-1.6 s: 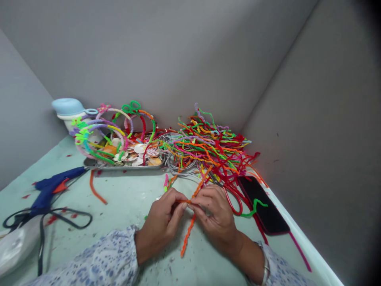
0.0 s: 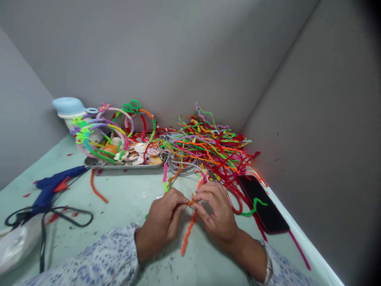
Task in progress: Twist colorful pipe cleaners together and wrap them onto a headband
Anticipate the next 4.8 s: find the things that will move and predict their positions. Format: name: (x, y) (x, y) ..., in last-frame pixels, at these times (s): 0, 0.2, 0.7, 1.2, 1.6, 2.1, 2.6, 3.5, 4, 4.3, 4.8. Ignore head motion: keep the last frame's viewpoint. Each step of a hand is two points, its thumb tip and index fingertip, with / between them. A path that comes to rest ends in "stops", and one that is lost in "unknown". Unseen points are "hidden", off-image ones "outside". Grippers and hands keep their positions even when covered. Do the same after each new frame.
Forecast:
orange pipe cleaner: (191, 201) (191, 203) (191, 206) (194, 211) (193, 211) (192, 204) (193, 207) (191, 221) (199, 222) (199, 208) (201, 197)
left hand: (184, 206)/(190, 207) (184, 207)/(190, 207) (183, 209)/(190, 208) (184, 209)/(191, 210) (186, 207)/(192, 208) (185, 199)/(191, 199) (185, 200)/(191, 202) (186, 202)/(189, 207) stops
right hand: (195, 203)/(195, 200) (195, 203)/(194, 204) (196, 206)/(195, 205) (199, 204)/(195, 210) (198, 202)/(194, 206) (205, 195)/(201, 190) (197, 199)/(194, 197) (194, 203)/(193, 201) (195, 202)/(194, 201) (193, 203)/(193, 202) (191, 203)/(193, 204)

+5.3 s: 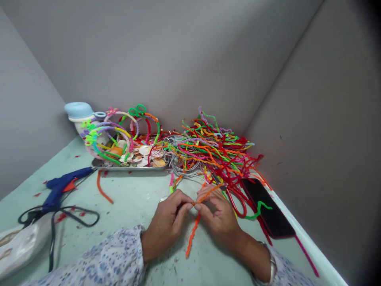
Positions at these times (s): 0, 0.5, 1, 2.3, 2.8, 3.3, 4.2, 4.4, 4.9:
orange pipe cleaner: (205, 196) (201, 193) (201, 191) (197, 191) (197, 192) (194, 203) (197, 213) (201, 222) (203, 224)
right hand: (197, 203)/(196, 206) (197, 202)/(202, 197) (201, 205)/(197, 205) (199, 203)/(196, 202) (200, 203)/(198, 201) (201, 203)/(196, 203) (202, 205)/(199, 210) (201, 206)/(200, 212) (199, 207)/(201, 214)

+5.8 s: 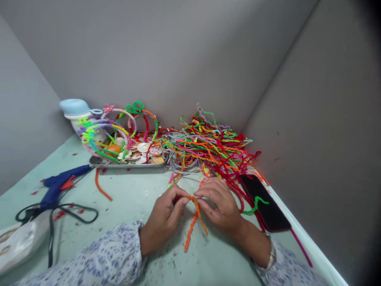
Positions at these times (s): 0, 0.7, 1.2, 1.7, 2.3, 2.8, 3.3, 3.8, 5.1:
orange pipe cleaner: (198, 212) (199, 217) (202, 217) (204, 209) (202, 195) (201, 193) (200, 192) (200, 191) (197, 188)

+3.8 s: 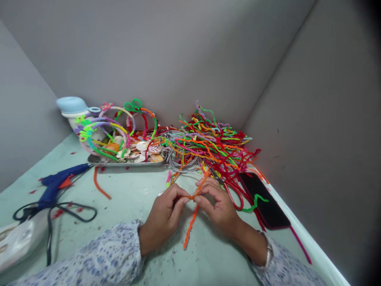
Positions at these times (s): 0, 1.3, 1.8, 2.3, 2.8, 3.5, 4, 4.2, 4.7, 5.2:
orange pipe cleaner: (199, 189) (196, 186) (193, 186) (191, 192) (191, 196) (193, 199) (195, 205) (195, 205) (196, 209) (195, 206)

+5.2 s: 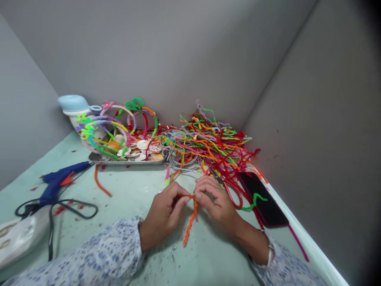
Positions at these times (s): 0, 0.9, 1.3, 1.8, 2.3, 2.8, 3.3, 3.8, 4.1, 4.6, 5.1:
orange pipe cleaner: (195, 203) (196, 209) (195, 207) (194, 205) (193, 205) (191, 200) (192, 207) (196, 206) (198, 200) (196, 193) (197, 191)
right hand: (196, 193)/(196, 198) (197, 194)/(196, 202) (197, 192)/(196, 200) (197, 192)/(194, 199) (197, 193)/(195, 199) (196, 196)/(195, 192) (194, 196)/(194, 195) (195, 195)/(194, 195) (191, 197)/(194, 196) stops

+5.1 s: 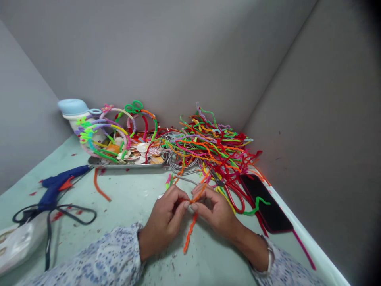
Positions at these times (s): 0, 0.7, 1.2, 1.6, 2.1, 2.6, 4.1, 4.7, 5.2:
orange pipe cleaner: (197, 195) (198, 193) (195, 191) (196, 192) (195, 190) (192, 193) (192, 202) (192, 204) (194, 207)

